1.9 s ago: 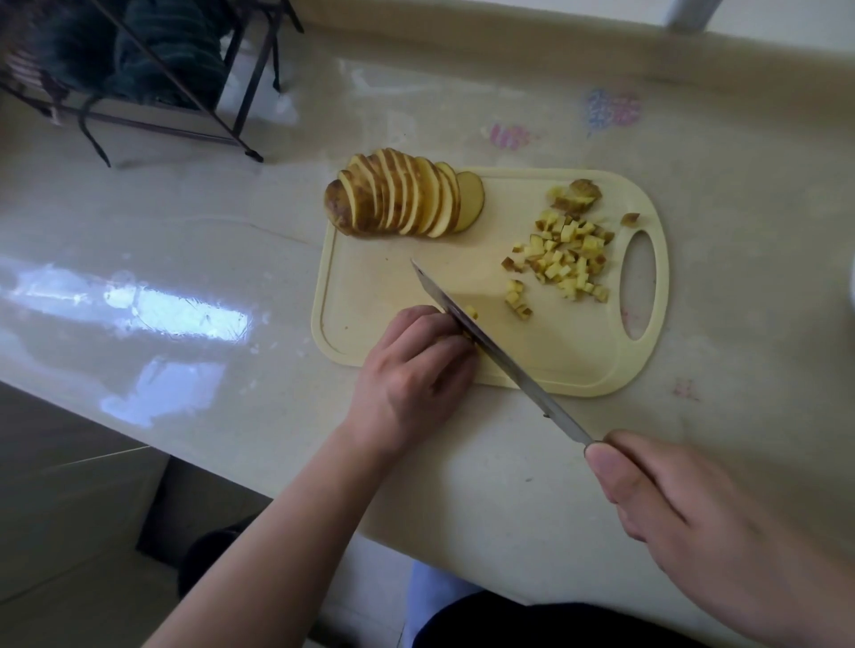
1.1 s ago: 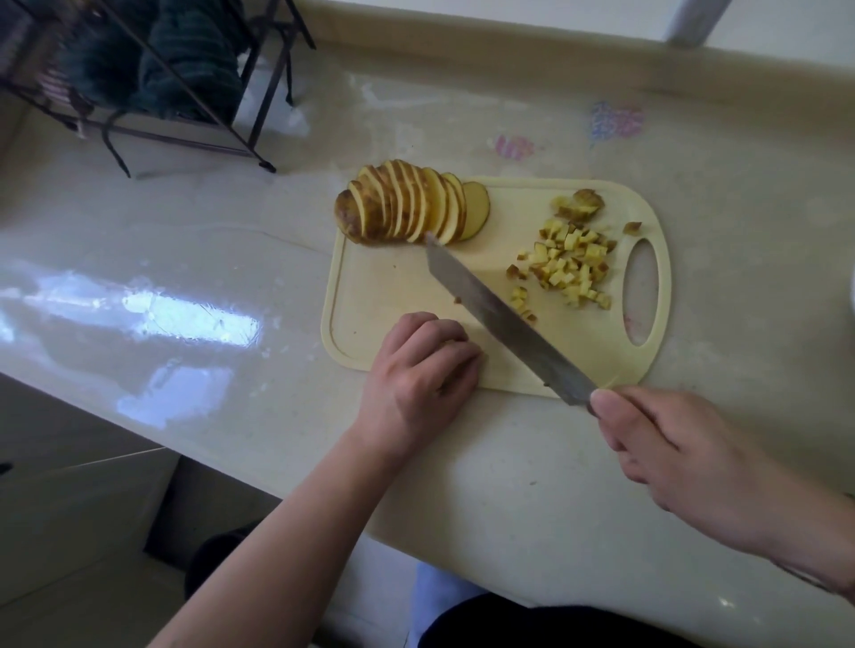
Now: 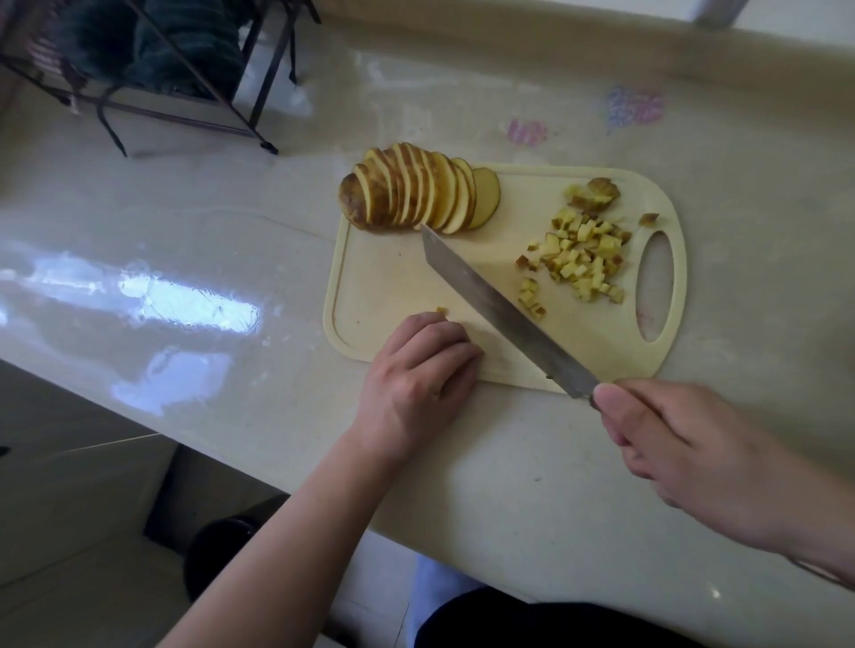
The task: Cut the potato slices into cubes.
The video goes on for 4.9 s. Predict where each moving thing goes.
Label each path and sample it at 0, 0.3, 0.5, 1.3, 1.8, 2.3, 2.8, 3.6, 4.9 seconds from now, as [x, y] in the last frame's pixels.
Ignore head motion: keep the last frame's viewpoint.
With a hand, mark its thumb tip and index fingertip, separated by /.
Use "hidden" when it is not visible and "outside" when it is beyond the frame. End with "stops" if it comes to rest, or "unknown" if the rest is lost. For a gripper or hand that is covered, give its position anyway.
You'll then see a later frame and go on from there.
cleaver with wooden handle: [518, 329] [493, 363] [495, 363] [590, 286] [608, 307] [650, 308] [625, 309] [629, 313] [618, 329]
pile of diced potato: [581, 249] [581, 249] [581, 249] [581, 249] [634, 231] [682, 222] [624, 226] [627, 224] [648, 224]
left hand: [468, 345]/[464, 342] [456, 354]/[455, 349] [457, 355]/[458, 349] [463, 337]/[465, 336] [501, 300]/[501, 296] [458, 302]/[496, 291] [603, 302]/[563, 284] [656, 331]/[613, 278] [548, 177]/[550, 127]
right hand: [603, 386]/[628, 430] [583, 434]/[611, 465] [586, 436]/[614, 467] [680, 345]/[689, 402] [742, 391]/[735, 417] [754, 405]/[775, 431] [682, 393]/[703, 383] [665, 373]/[697, 357] [693, 410]/[718, 383]

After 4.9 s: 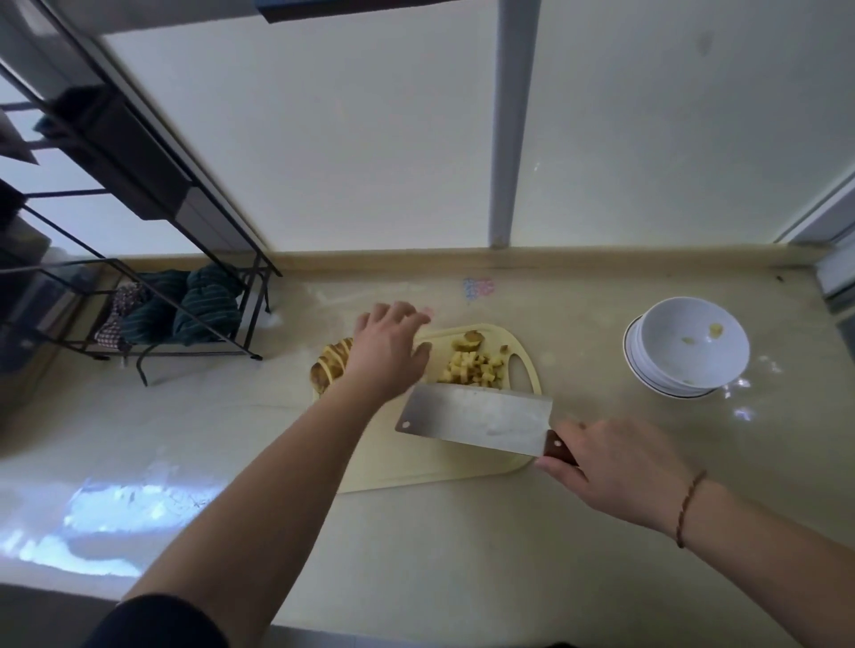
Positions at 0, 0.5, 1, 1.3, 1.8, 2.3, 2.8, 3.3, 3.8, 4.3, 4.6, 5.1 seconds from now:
cleaver with wooden handle: [488, 421] [498, 435] [490, 445] [477, 440] [481, 408] [481, 382] [502, 349] [512, 329] [495, 356] [469, 437] [451, 438] [452, 443]
round potato slice: hidden hidden [419, 344] [399, 331] [411, 432] [413, 431] [415, 431] [415, 431] [418, 435] [420, 440] [412, 427] [418, 425]
pile of diced potato: [472, 366] [471, 369] [471, 369] [471, 369] [471, 369] [453, 380] [471, 366] [476, 366] [470, 374] stops
left hand: [433, 342]/[428, 314] [410, 356]/[418, 338] [428, 345]/[431, 342] [390, 321]/[385, 317] [405, 416]/[401, 407] [463, 385]/[435, 369] [466, 375]/[441, 356] [494, 376]/[465, 369] [442, 418]/[432, 399] [438, 448]/[418, 419] [431, 448]/[427, 436] [431, 444]/[428, 434]
right hand: [532, 456]/[553, 437] [543, 471]/[560, 449] [551, 488]/[570, 485] [529, 472]/[557, 507] [526, 438]/[536, 481] [523, 423]/[539, 468] [554, 388]/[552, 436] [564, 367]/[549, 415] [548, 406]/[550, 449] [520, 470]/[536, 511] [498, 476]/[525, 505] [491, 469]/[518, 501]

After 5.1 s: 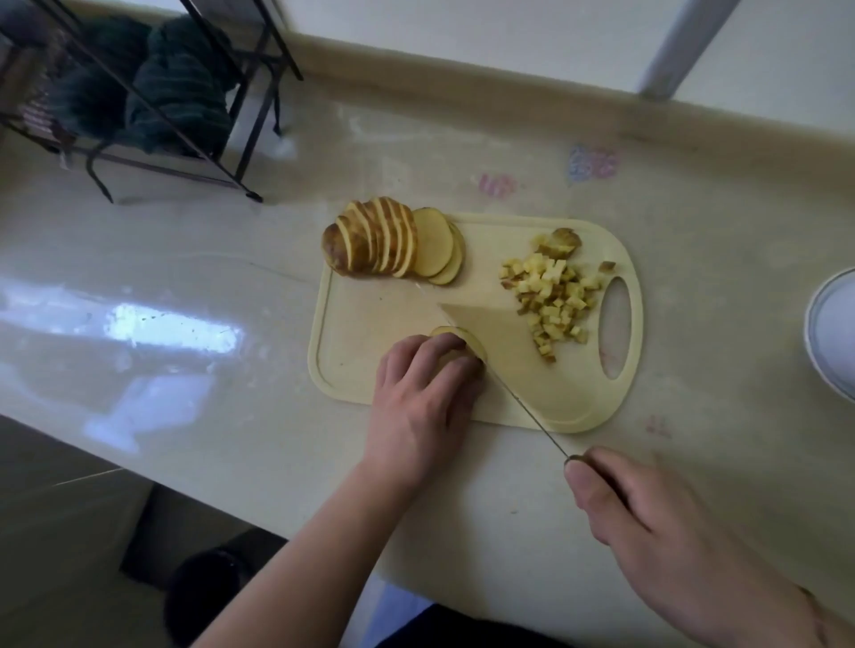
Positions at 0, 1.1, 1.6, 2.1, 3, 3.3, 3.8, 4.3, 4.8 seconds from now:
cleaver with wooden handle: [516, 398] [511, 365] [496, 364] [505, 393] [492, 381] [499, 393] [488, 370] [488, 392] [478, 369]
left hand: [470, 373]/[469, 357] [473, 371]/[472, 359] [474, 375]/[468, 360] [466, 373]/[462, 356] [457, 374]/[451, 364] [462, 375]/[452, 357] [459, 376]/[453, 360] [454, 373]/[448, 367] [454, 375]/[447, 370]
right hand: [587, 475]/[589, 499] [588, 413]/[620, 468] [572, 422]/[610, 475] [589, 465]/[620, 504] [570, 447]/[610, 494] [582, 466]/[622, 517] [565, 426]/[593, 482] [569, 461]/[609, 506] [554, 418]/[583, 474]

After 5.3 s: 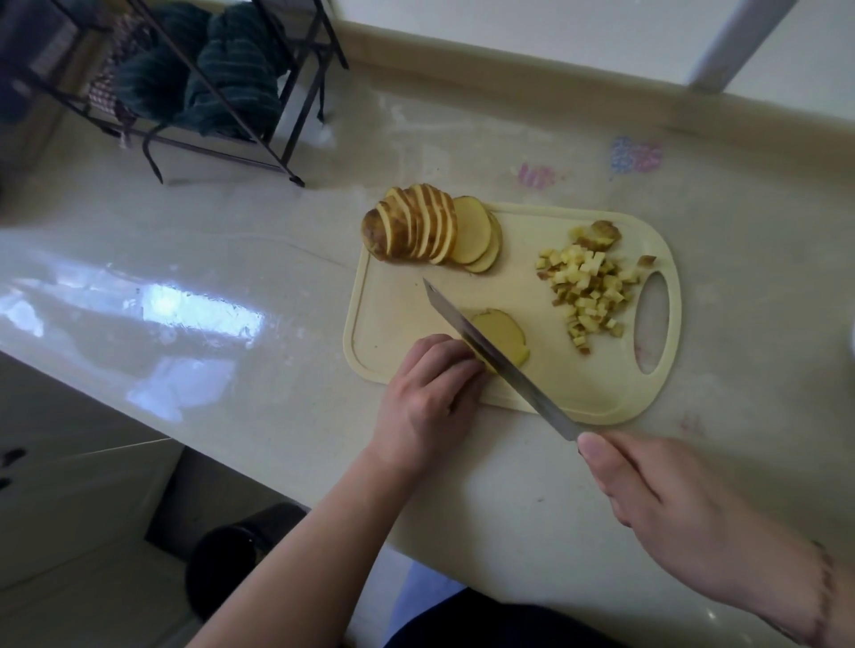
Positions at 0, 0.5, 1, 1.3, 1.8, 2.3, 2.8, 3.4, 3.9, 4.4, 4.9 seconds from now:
cleaver with wooden handle: [510, 373] [484, 352] [578, 323] [588, 361] [598, 359] [588, 353] [554, 343] [551, 344] [553, 348] [555, 354] [556, 355]
left hand: [476, 366]/[472, 360] [473, 364]/[472, 358] [489, 350]/[488, 349] [476, 351]/[484, 337] [480, 354]/[493, 345] [499, 358]/[510, 331] [507, 363]/[489, 326] [473, 326]/[484, 313] [505, 368]/[491, 326] [487, 334]/[483, 320] [497, 328]/[506, 320]
right hand: [591, 440]/[625, 490] [558, 400]/[587, 462] [651, 410]/[664, 467] [675, 452]/[669, 497] [701, 466]/[672, 498] [661, 443]/[655, 496] [605, 423]/[608, 485] [599, 430]/[593, 470] [607, 442]/[606, 484] [616, 441]/[615, 482] [614, 442]/[618, 484]

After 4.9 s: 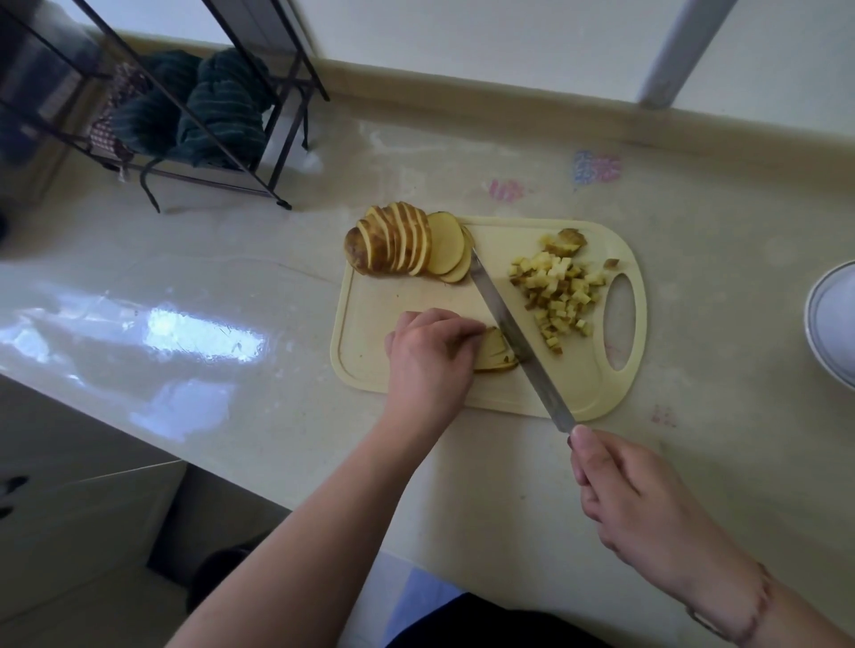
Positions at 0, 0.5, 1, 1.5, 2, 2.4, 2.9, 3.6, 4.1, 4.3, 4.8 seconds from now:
cleaver with wooden handle: [525, 354] [525, 354] [528, 356] [510, 362] [528, 356] [535, 359] [516, 365] [514, 382] [520, 351] [510, 365] [490, 362]
left hand: [474, 333]/[483, 325] [470, 342]/[473, 326] [492, 372]/[485, 372] [492, 374]/[471, 326] [497, 372]/[474, 329] [488, 375]/[475, 350] [483, 373]/[467, 351] [484, 364]/[483, 355] [484, 363]/[476, 359] [479, 365]/[472, 361] [477, 363]/[474, 359]
right hand: [577, 431]/[590, 475] [578, 432]/[586, 477] [581, 431]/[591, 479] [555, 444]/[567, 493] [585, 437]/[595, 482] [586, 439]/[601, 488] [573, 435]/[589, 491] [572, 460]/[596, 516] [586, 419]/[606, 472] [573, 435]/[594, 483] [549, 423]/[577, 483]

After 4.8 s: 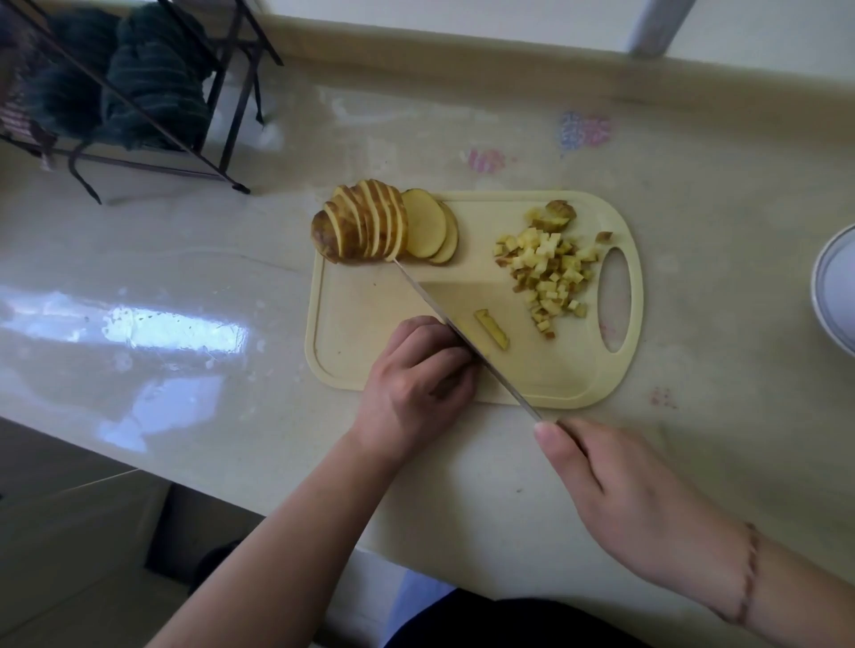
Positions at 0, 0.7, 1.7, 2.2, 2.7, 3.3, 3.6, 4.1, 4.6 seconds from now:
cleaver with wooden handle: [478, 355] [487, 373] [476, 376] [464, 353] [462, 379] [470, 369] [517, 352] [538, 365] [613, 349]
round potato slice: [489, 330] [487, 332] [486, 333] [486, 335] [484, 334] [479, 339] [495, 332] [528, 320] hidden
pile of diced potato: [545, 266] [545, 266] [545, 266] [545, 266] [545, 266] [545, 266] [545, 266] [545, 266] [565, 250]
left hand: [465, 353]/[461, 348] [458, 359]/[455, 356] [449, 363]/[445, 361] [449, 363]/[446, 363] [443, 369]/[440, 369] [441, 368]/[440, 369] [444, 368]/[440, 370] [439, 368]/[441, 359] [504, 311]/[507, 294]
right hand: [546, 421]/[578, 481] [566, 453]/[599, 501] [550, 448]/[588, 496] [538, 404]/[575, 461] [538, 452]/[576, 497] [549, 427]/[572, 464] [592, 408]/[611, 460] [637, 449]/[649, 463] [714, 463]/[714, 477]

